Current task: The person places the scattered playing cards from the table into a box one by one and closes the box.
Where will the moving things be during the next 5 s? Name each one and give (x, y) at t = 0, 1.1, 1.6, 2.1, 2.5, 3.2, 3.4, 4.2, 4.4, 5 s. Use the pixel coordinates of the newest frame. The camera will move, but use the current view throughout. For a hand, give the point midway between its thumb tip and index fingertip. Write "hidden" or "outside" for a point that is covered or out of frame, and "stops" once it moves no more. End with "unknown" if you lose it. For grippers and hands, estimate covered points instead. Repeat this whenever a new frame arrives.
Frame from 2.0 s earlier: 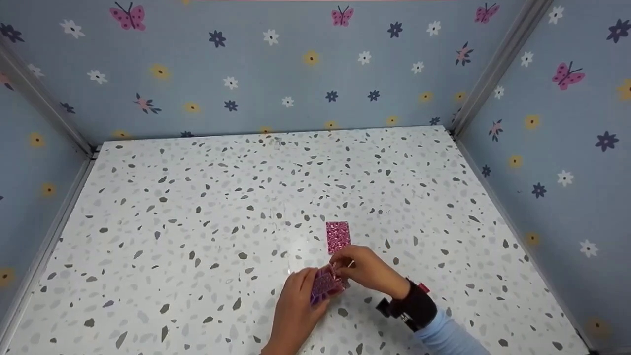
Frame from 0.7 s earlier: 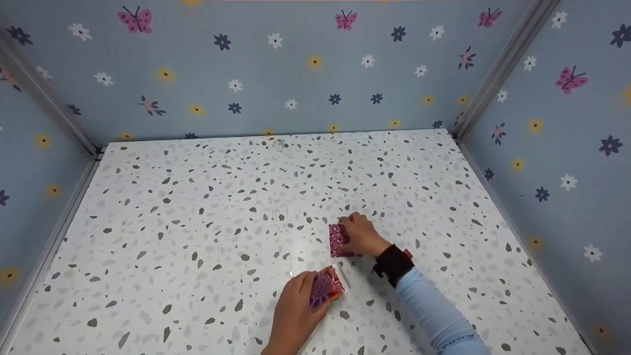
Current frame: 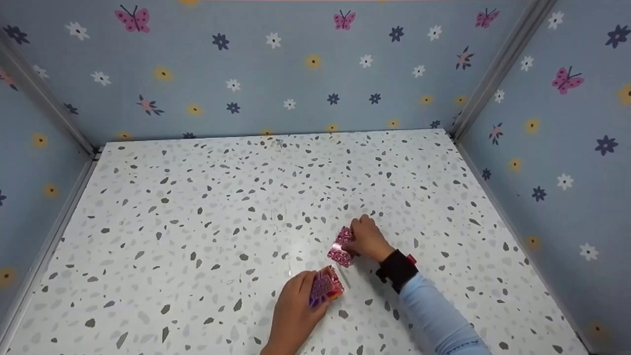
pink patterned playing card: (344, 247) (349, 250) (353, 257) (350, 266) (349, 269) (351, 271) (350, 273) (346, 276) stops
right hand: (341, 237) (344, 233) (350, 243) (348, 251) (349, 254) (350, 256) (350, 257) (340, 262) (340, 259) (345, 255)

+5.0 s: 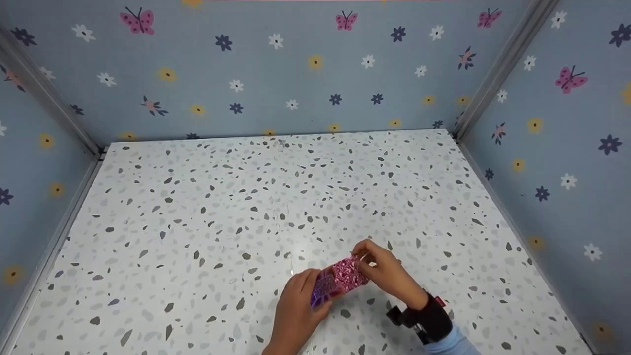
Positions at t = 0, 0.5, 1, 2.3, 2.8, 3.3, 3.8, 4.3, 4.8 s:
right hand: (347, 254) (338, 260) (337, 260) (334, 256) (330, 261) stops

